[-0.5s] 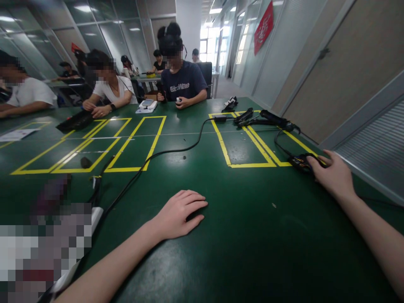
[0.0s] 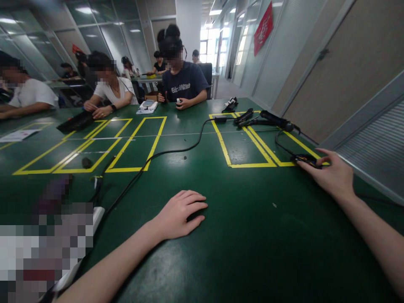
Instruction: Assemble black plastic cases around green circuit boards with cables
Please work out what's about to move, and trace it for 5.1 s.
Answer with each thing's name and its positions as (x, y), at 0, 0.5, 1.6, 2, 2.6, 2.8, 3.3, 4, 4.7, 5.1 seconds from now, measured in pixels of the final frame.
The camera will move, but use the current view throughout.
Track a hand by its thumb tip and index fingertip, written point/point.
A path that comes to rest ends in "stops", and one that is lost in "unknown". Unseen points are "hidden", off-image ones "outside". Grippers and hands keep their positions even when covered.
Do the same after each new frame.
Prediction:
green circuit board with black power cable: (307, 161) (306, 161) hidden hidden (261, 183) (259, 184) (259, 184) (259, 178) (284, 162) (240, 189)
black plastic case cover: hidden hidden hidden hidden (195, 207) (189, 201) (187, 199) (198, 206) (217, 206) (217, 206)
black plastic case base: hidden hidden hidden hidden (195, 215) (195, 215) (196, 216) (197, 218) (215, 232) (216, 233)
left hand: (203, 217)/(209, 209) (203, 217)/(208, 210) (203, 217)/(208, 211) (203, 215)/(209, 208) (204, 219)/(207, 199) (195, 204)/(198, 195) (180, 206)/(189, 195) (200, 221)/(208, 204) (212, 230)/(216, 220) (212, 223)/(210, 196)
right hand: (297, 161)/(311, 152) (295, 163)/(300, 161) unknown

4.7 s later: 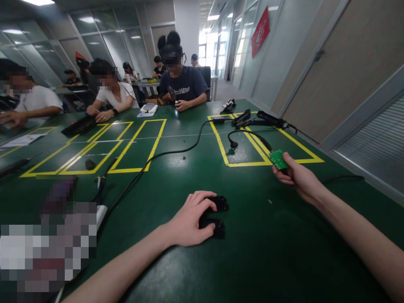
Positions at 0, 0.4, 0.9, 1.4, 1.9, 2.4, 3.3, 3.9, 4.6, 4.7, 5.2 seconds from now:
green circuit board with black power cable: (279, 160) (236, 186) (219, 227) (222, 216) (223, 207) (224, 213) (221, 206) (218, 196) (217, 195) stops
black plastic case cover: (215, 204) (214, 204) (214, 204) (214, 204) (212, 193) (214, 191) (214, 191) (216, 184) stops
black plastic case base: (213, 228) (213, 228) (212, 230) (212, 232) (218, 232) (219, 235) (219, 229) (221, 210) stops
left hand: (210, 226)/(214, 216) (210, 219)/(207, 193) (211, 239)/(189, 228) (208, 223)/(201, 218) (219, 238)/(202, 208) (216, 222)/(213, 203) (203, 208)/(210, 202) (200, 200)/(207, 192) (195, 197)/(205, 193) (194, 197)/(204, 192) (194, 194)/(201, 192)
right hand: (280, 150)/(274, 173) (241, 187)/(246, 203) (220, 240)/(230, 234) (223, 222)/(225, 216) (224, 213)/(221, 202) (225, 227)/(215, 198) (227, 221)/(218, 195) (228, 203)/(220, 185) (237, 195)/(231, 186) (239, 194)/(238, 192) (240, 190)/(238, 193)

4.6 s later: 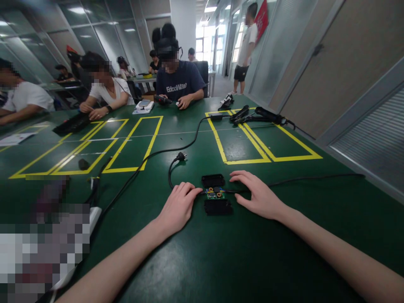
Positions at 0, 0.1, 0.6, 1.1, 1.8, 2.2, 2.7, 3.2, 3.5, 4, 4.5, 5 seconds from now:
green circuit board with black power cable: (215, 194) (215, 193) (214, 191) (217, 194) (219, 204) stops
black plastic case cover: (213, 180) (213, 180) (213, 180) (213, 180) (213, 180) (213, 180) (213, 180) (213, 180) (213, 180) (213, 180) (212, 190) (217, 191)
left hand: (192, 196)/(203, 191) (192, 196)/(202, 191) (192, 193)/(199, 191) (193, 196)/(200, 194) (195, 206)/(204, 203) (196, 207)/(206, 205) (197, 207)/(206, 205) (200, 208)/(205, 208) (201, 208)/(205, 209) (203, 209)/(207, 197) (207, 216)/(210, 190) (207, 215)/(213, 189)
right hand: (235, 193)/(229, 184) (237, 192)/(236, 190) (238, 188)/(236, 191) (238, 189)/(242, 196) (237, 201)/(242, 207) (235, 203)/(238, 207) (237, 204)/(233, 208) (231, 199)/(233, 207) (229, 198)/(233, 205) (226, 192)/(224, 175) (229, 197)/(217, 195) (230, 197)/(219, 191)

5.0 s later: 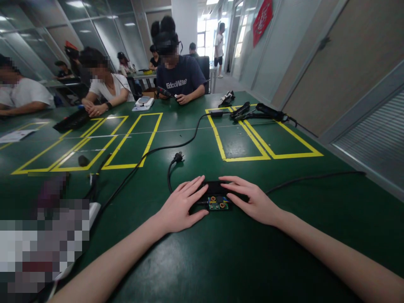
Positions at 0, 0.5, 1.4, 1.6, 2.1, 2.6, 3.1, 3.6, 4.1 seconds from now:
black plastic case cover: (215, 188) (215, 188) (216, 188) (215, 188) (218, 198) (218, 199) (218, 202) (218, 201) (219, 205)
left hand: (205, 212)/(211, 186) (205, 211)/(213, 188) (205, 210)/(210, 180) (206, 210)/(209, 179) (205, 207)/(217, 201) (207, 209)/(210, 202) (211, 213)/(210, 207) (211, 210)/(212, 201) (214, 213)/(212, 200)
right hand: (228, 194)/(217, 188) (229, 193)/(217, 187) (229, 194)/(217, 187) (230, 194)/(218, 189) (232, 204)/(235, 204) (232, 201)/(237, 205) (232, 200)/(248, 211) (227, 211)/(218, 200) (223, 212)/(221, 203)

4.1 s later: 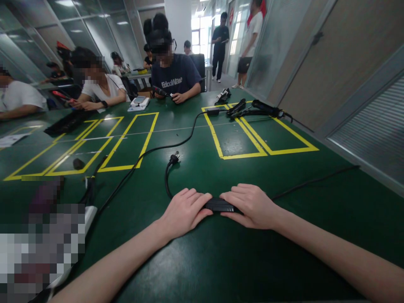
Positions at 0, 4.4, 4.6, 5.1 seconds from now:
green circuit board with black power cable: (218, 206) (298, 150) (255, 172) (250, 175)
black plastic case cover: (218, 204) hidden hidden (200, 195)
black plastic case base: (218, 210) (285, 151) (235, 174) (208, 193)
left hand: (213, 211)/(211, 199) (200, 205)/(205, 203) (200, 206)/(207, 194) (198, 205)/(204, 189)
right hand: (222, 210)/(220, 201) (283, 156)/(288, 154) (255, 176)/(252, 169) (248, 183)/(242, 172)

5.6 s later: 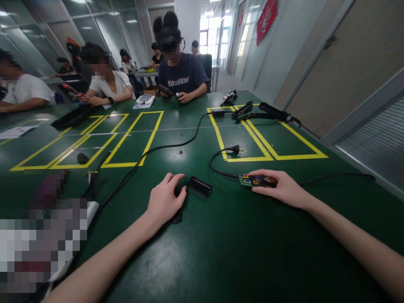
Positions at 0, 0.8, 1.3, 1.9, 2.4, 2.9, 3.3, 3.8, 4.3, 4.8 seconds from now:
green circuit board with black power cable: (252, 181) (254, 161) (215, 230) (218, 205) (214, 206) (207, 202) (209, 202) (209, 199) (212, 197) (214, 213)
black plastic case base: (177, 215) (188, 238) (205, 236) (205, 222) (209, 226) (209, 227) (212, 219) (213, 214) stops
left hand: (183, 187)/(184, 178) (186, 214)/(199, 190) (201, 215)/(206, 195) (203, 224)/(206, 217) (210, 231)/(204, 201) (204, 210)/(204, 196) (198, 202)/(202, 198) (198, 198)/(200, 195) (201, 195)/(195, 199) (203, 203)/(195, 212)
right hand: (251, 188)/(244, 177) (246, 170)/(241, 168) (219, 241)/(206, 225) (222, 211)/(212, 199) (218, 213)/(210, 203) (211, 209)/(204, 196) (212, 213)/(203, 189) (213, 207)/(206, 185) (225, 194)/(236, 202) (224, 200)/(239, 214)

